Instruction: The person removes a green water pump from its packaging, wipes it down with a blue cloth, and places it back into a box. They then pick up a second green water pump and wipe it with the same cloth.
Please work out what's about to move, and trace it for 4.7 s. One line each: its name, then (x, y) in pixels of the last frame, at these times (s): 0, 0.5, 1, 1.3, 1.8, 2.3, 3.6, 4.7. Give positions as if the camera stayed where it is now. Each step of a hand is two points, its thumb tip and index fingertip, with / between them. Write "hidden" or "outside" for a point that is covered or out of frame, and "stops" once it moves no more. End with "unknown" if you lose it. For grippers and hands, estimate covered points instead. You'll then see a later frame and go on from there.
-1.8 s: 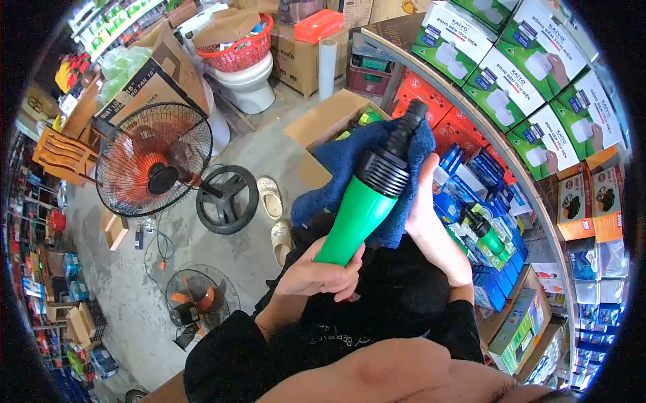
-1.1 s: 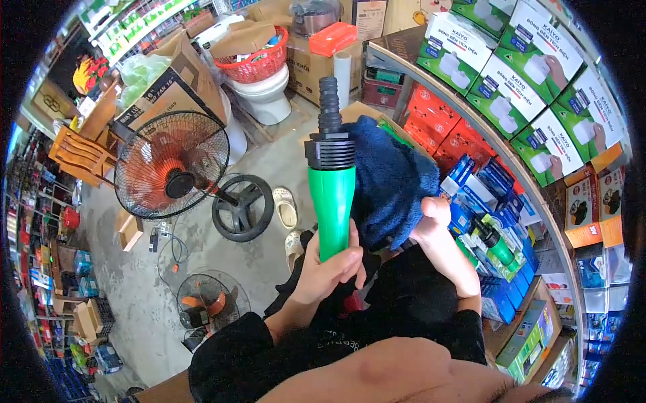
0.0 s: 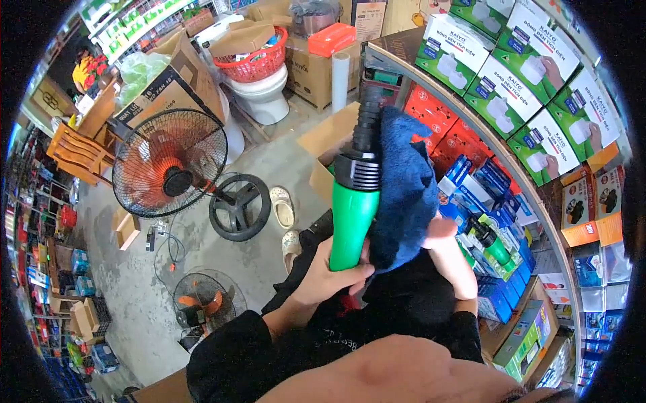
green water pump with black nozzle: (355, 201) (357, 197) (357, 193) (356, 197) (353, 201) (306, 178) (363, 157) (332, 224)
blue cloth: (406, 189) (411, 156) (402, 166) (412, 160) (379, 213) (342, 218) (355, 222) (388, 183)
left hand: (369, 267)/(362, 250) (365, 273)/(359, 258) (357, 271)/(356, 255) (358, 275)/(355, 258) (351, 280)/(353, 259) (333, 252)/(328, 249) (349, 235)/(358, 223) (359, 257)/(320, 226)
right hand: (395, 241)/(375, 189) (369, 218)/(380, 155) (385, 234)/(367, 193) (386, 209)/(408, 155) (361, 210)/(352, 179) (332, 225)/(320, 225) (344, 235)/(335, 187) (371, 203)/(376, 165)

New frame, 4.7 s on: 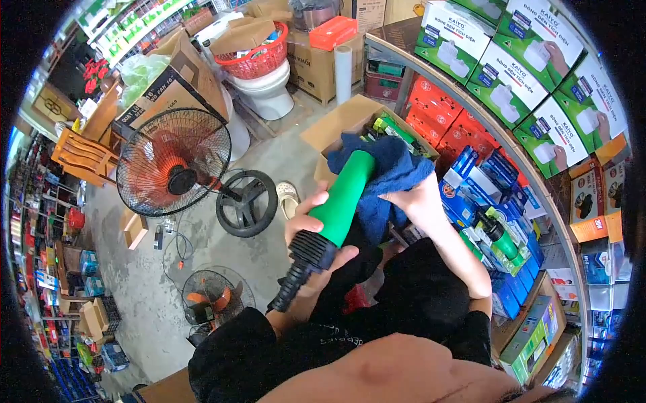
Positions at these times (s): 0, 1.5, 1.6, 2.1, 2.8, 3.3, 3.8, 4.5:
green water pump with black nozzle: (331, 220) (365, 253) (367, 257) (377, 264) (341, 232) (341, 220) (353, 219) (356, 227)
blue cloth: (390, 176) (379, 188) (377, 193) (376, 187) (372, 208) (372, 216) (374, 212) (375, 210)
left hand: (359, 253)/(318, 222) (380, 271)/(371, 253) (381, 283)/(381, 263) unknown
right hand: (372, 197)/(377, 158) (361, 198)/(361, 197) (360, 203)/(367, 203) (362, 191)/(376, 201) (366, 249)/(356, 201) (373, 239)/(373, 216) (368, 238)/(372, 213) (367, 249)/(372, 220)

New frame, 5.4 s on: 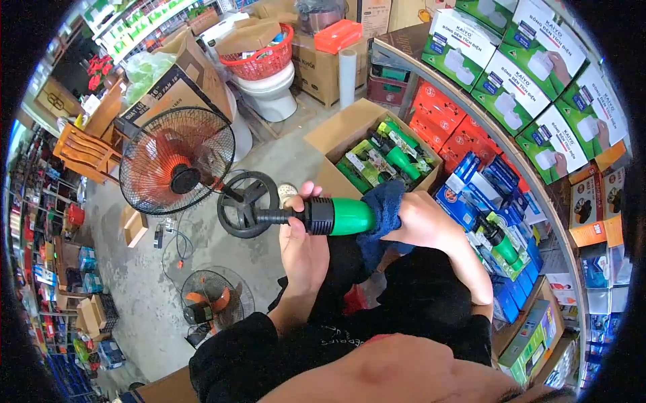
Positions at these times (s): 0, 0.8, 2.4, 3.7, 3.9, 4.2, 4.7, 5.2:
green water pump with black nozzle: (346, 217) (387, 216) (385, 238) (423, 211) (420, 204) (403, 178) (379, 161) (381, 165)
blue cloth: (384, 214) (440, 183) (453, 187) (459, 170) (433, 173) (401, 216) (371, 231) (390, 215)
left hand: (290, 223)/(302, 204) (346, 232)/(341, 211) (363, 277)/(368, 218) (383, 254)/(378, 235) (381, 253)/(376, 236) (374, 247)/(370, 234) (350, 232)/(360, 235) (350, 231)/(361, 239)
right hand: (380, 239)/(372, 209) (428, 202)/(424, 181) (457, 205)/(462, 171) (490, 174)/(463, 153) (464, 176)/(447, 160) (398, 205)/(396, 168) (362, 235)/(359, 177) (380, 215)/(374, 170)

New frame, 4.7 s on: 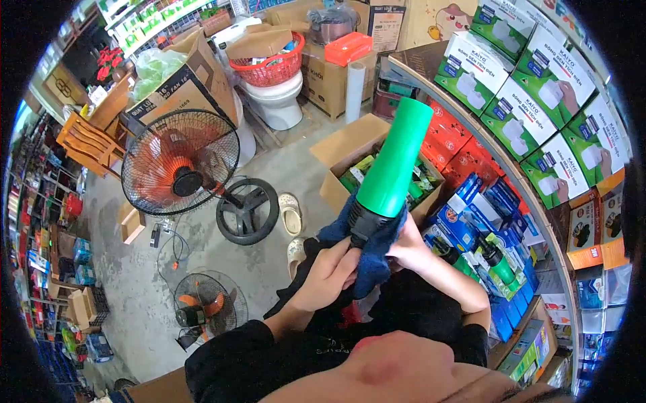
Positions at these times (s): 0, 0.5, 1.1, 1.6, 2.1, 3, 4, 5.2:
green water pump with black nozzle: (388, 181) (390, 185) (395, 195) (390, 193) (409, 203) (425, 240) (441, 226) (337, 201)
blue cloth: (376, 250) (395, 235) (403, 241) (397, 246) (421, 236) (436, 205) (452, 197) (365, 253)
left hand: (355, 250)/(364, 253) (356, 250)/(365, 258) (356, 257)/(367, 270) (355, 255)/(361, 273) (370, 265)/(374, 275) (380, 277)/(378, 288) (382, 282)/(376, 272) (363, 272)/(360, 284)
right hand: (367, 254)/(366, 195) (386, 235)/(381, 190) (391, 231)/(383, 194) (384, 239)/(379, 199) (417, 225)/(409, 185) (448, 208)/(445, 193) (380, 169)/(368, 164) (358, 272)/(342, 216)

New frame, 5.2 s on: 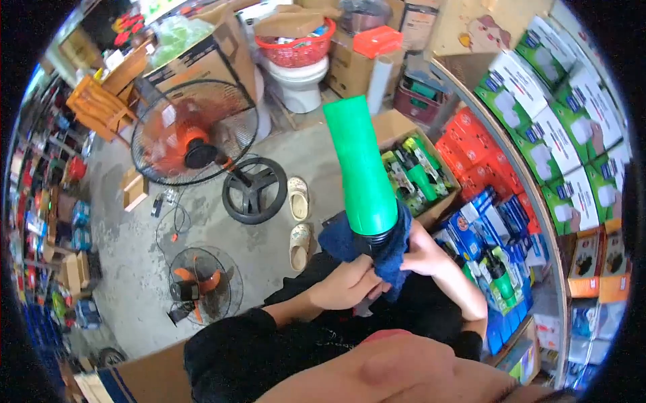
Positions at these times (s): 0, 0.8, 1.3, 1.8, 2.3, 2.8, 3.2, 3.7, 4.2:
green water pump with black nozzle: (367, 195) (433, 230) (437, 218) (401, 197) (433, 226) (442, 237) (438, 236) (441, 235) (443, 228)
blue cloth: (389, 252) (484, 213) (471, 225) (420, 233) (544, 225) (517, 224) (488, 208) (482, 205) (415, 196)
left hand: (384, 270)/(378, 282) (400, 289)/(395, 274) (403, 272)/(399, 252) (392, 268)/(386, 239) (400, 278)/(398, 257) (403, 283)/(401, 264) (401, 284)/(397, 263) (397, 285)/(395, 262) (395, 281)/(397, 257)
right hand: (380, 271)/(369, 211) (451, 222)/(443, 184) (464, 195)/(465, 184) (400, 251)/(396, 186) (486, 185)/(473, 173) (506, 189)/(504, 184) (494, 185)/(497, 176) (505, 191)/(496, 196) (410, 211)/(407, 201)

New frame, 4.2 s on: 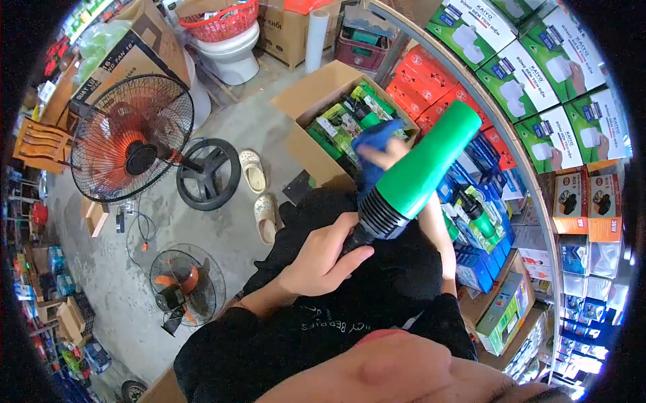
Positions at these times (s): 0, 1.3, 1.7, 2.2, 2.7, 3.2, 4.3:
green water pump with black nozzle: (412, 182) (350, 149) (362, 153) (371, 159) (394, 186) (400, 202) (411, 209)
blue cloth: (373, 153) (431, 156) stops
printed cardboard packaging card: (338, 129) (336, 90) (336, 68) (525, 84) (624, 194) (612, 186) hidden
left hand: (369, 251)/(365, 223) (320, 226)/(328, 208) (327, 226)/(334, 206) (331, 231)/(340, 208) (356, 237)/(352, 213) (355, 236)/(353, 205) (350, 251)/(352, 217)
right hand: (370, 163)/(365, 153) (392, 119)/(398, 125) (406, 74)/(412, 65) (451, 113)/(451, 70) (504, 145)/(504, 106) (505, 147)/(495, 121) (534, 126)/(524, 120)

